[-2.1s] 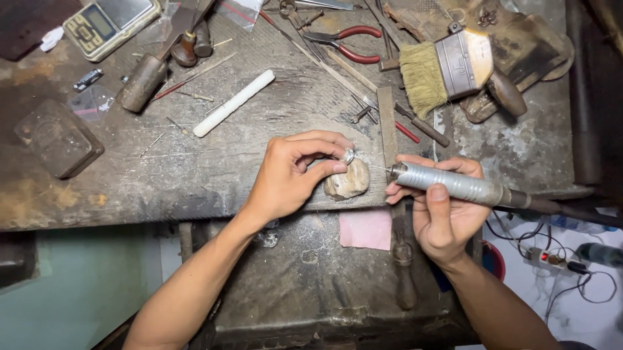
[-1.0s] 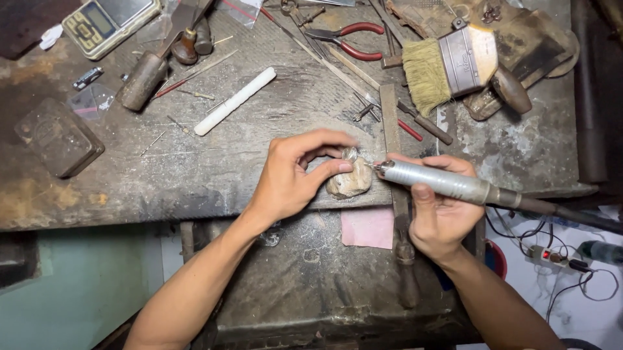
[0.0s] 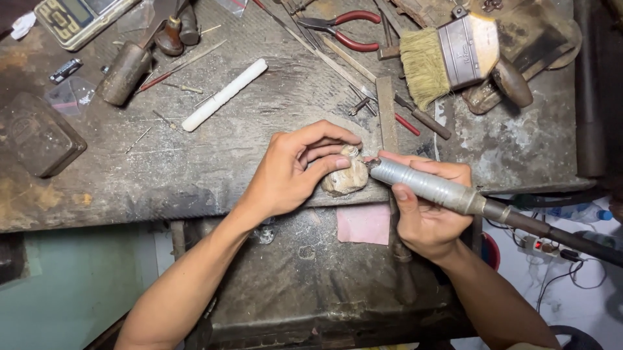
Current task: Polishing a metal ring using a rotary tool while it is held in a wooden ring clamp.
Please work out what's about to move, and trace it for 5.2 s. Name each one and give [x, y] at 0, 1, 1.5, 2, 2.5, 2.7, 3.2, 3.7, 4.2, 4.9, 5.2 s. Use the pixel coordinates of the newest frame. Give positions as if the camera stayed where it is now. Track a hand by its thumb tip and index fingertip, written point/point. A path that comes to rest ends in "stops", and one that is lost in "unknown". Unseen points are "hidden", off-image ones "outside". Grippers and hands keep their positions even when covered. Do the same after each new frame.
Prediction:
left hand: [351, 160]/[357, 143] [349, 158]/[346, 158] [350, 160]/[346, 164] [349, 160]/[342, 166] [348, 161]/[341, 167] [349, 161]/[342, 167] [349, 159]/[343, 163] [349, 160]/[345, 158] [351, 161]/[348, 162] [346, 157]/[343, 163] [349, 159]/[342, 165]
right hand: [393, 182]/[417, 168] [396, 183]/[418, 167] [390, 179]/[414, 163] [384, 178]/[410, 163] [381, 179]/[408, 162] [381, 179]/[406, 162] [382, 179]/[409, 166] [383, 183]/[411, 168] [380, 183]/[407, 168] [374, 186]/[396, 168] [375, 181]/[396, 160]

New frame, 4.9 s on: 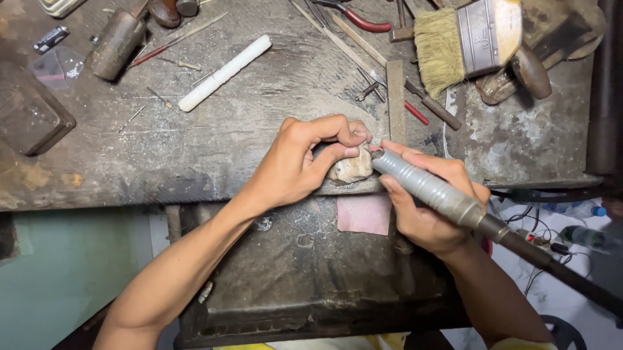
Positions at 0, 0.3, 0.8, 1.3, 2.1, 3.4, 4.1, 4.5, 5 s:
silver metal ring: [364, 145] [364, 145] [363, 144] [362, 145] [364, 146] [362, 143] [353, 138] stops
silver rotary tool handpiece: [427, 188] [431, 182] [434, 178] [433, 178] [424, 177] [451, 192] [440, 187] stops
left hand: [354, 146]/[351, 152] [357, 148]/[350, 154] [357, 149]/[350, 153] [357, 150]/[348, 154] [357, 147]/[350, 153] [359, 145]/[374, 133] [353, 146]/[357, 128] [352, 146]/[353, 106] [351, 145]/[353, 110]
right hand: [382, 178]/[407, 159] [384, 172]/[407, 151] [386, 172]/[428, 151] [385, 170]/[408, 150] [382, 167]/[404, 147] [413, 184]/[430, 156] [405, 180]/[422, 159] stops

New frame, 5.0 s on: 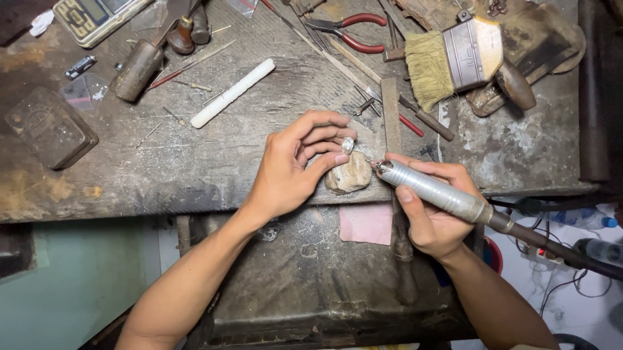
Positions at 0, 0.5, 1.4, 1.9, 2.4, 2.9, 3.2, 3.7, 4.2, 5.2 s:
silver metal ring: [348, 145] hidden hidden [326, 137] [326, 137] [326, 137] [326, 137] [326, 137] [358, 148] [361, 152]
silver rotary tool handpiece: [432, 191] [435, 191] [437, 199] [445, 197] [442, 196] [430, 201] [428, 203] [446, 191] [459, 167] [433, 178]
white wax stick: [233, 93] [233, 93] [233, 93] [233, 93] [236, 93] [349, 173] [351, 177] [285, 121] [242, 87] [242, 87]
left hand: [348, 155]/[348, 123] [351, 162]/[360, 145] [341, 169]/[337, 177] [334, 239]/[347, 224] [245, 112]/[225, 83] [342, 181]/[351, 162] [343, 185]/[352, 167] [285, 129]/[281, 114] [355, 152]/[365, 128] [354, 158]/[353, 159]
right hand: [400, 186]/[415, 166] [406, 190]/[416, 168] [411, 207]/[417, 180] [417, 201]/[424, 180] [414, 200]/[424, 177] [403, 204]/[410, 181] [401, 207]/[409, 181] [424, 195]/[431, 172] [443, 167]/[463, 148] [409, 179]/[429, 163]

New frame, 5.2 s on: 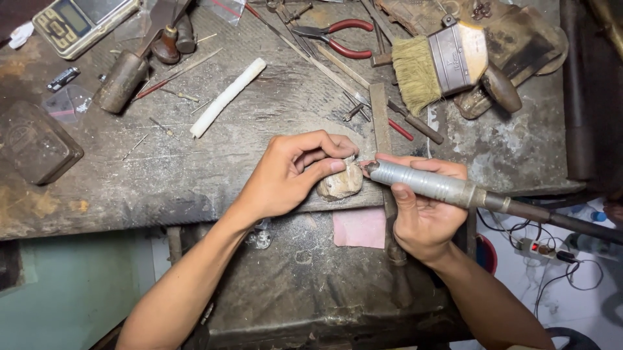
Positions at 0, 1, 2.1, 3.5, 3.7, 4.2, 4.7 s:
right hand: [398, 185]/[417, 168] [386, 183]/[411, 169] [381, 185]/[407, 169] stops

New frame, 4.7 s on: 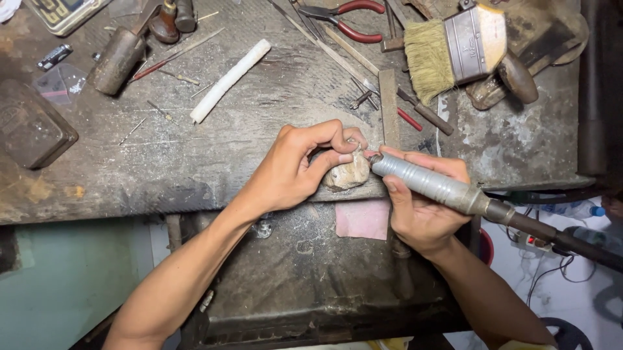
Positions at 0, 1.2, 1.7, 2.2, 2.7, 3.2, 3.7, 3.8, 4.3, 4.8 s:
silver rotary tool handpiece: [429, 184] [428, 184] [435, 186] [428, 187] [427, 188] [410, 202] [415, 193] [416, 192] [428, 174] [428, 176]
left hand: [350, 153]/[342, 159] [352, 154]/[344, 160] [354, 152]/[347, 154] [353, 153]/[353, 147] [350, 152]/[347, 152] [349, 153]/[340, 159] stops
right hand: [387, 174]/[414, 161] [383, 178]/[411, 161] [391, 175]/[417, 161] [380, 177]/[409, 163] [381, 176]/[410, 163] [368, 183]/[394, 172] [369, 179]/[398, 162] [370, 179]/[396, 162] [381, 170]/[402, 154] [379, 170]/[399, 154]

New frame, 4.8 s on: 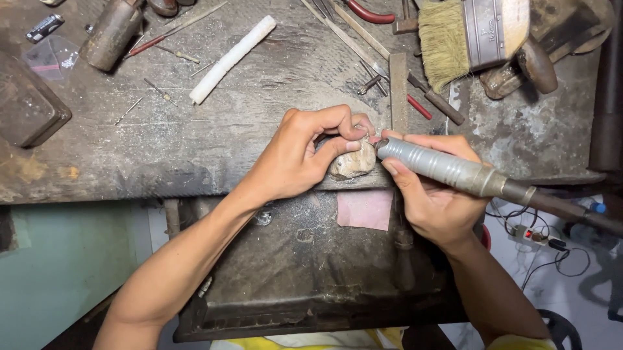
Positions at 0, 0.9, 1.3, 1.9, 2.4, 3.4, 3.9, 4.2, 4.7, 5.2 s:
silver metal ring: [366, 139] [362, 132] [360, 130] [359, 129] [359, 128] [357, 127] [357, 129] [357, 130] [355, 128] [334, 118]
silver rotary tool handpiece: [439, 166] [461, 178] [451, 180] stops
left hand: [354, 142]/[346, 146] [362, 138]/[370, 123] [355, 137]/[371, 113] [356, 141]/[367, 113] [356, 140]/[367, 112] [357, 140]/[365, 109] [356, 139]/[365, 111] [355, 141]/[364, 113] [356, 141]/[361, 101] [317, 119]/[329, 88]
right hand: [387, 159]/[410, 143] [423, 167]/[447, 149] [415, 171]/[435, 154] [412, 172]/[431, 153] stops

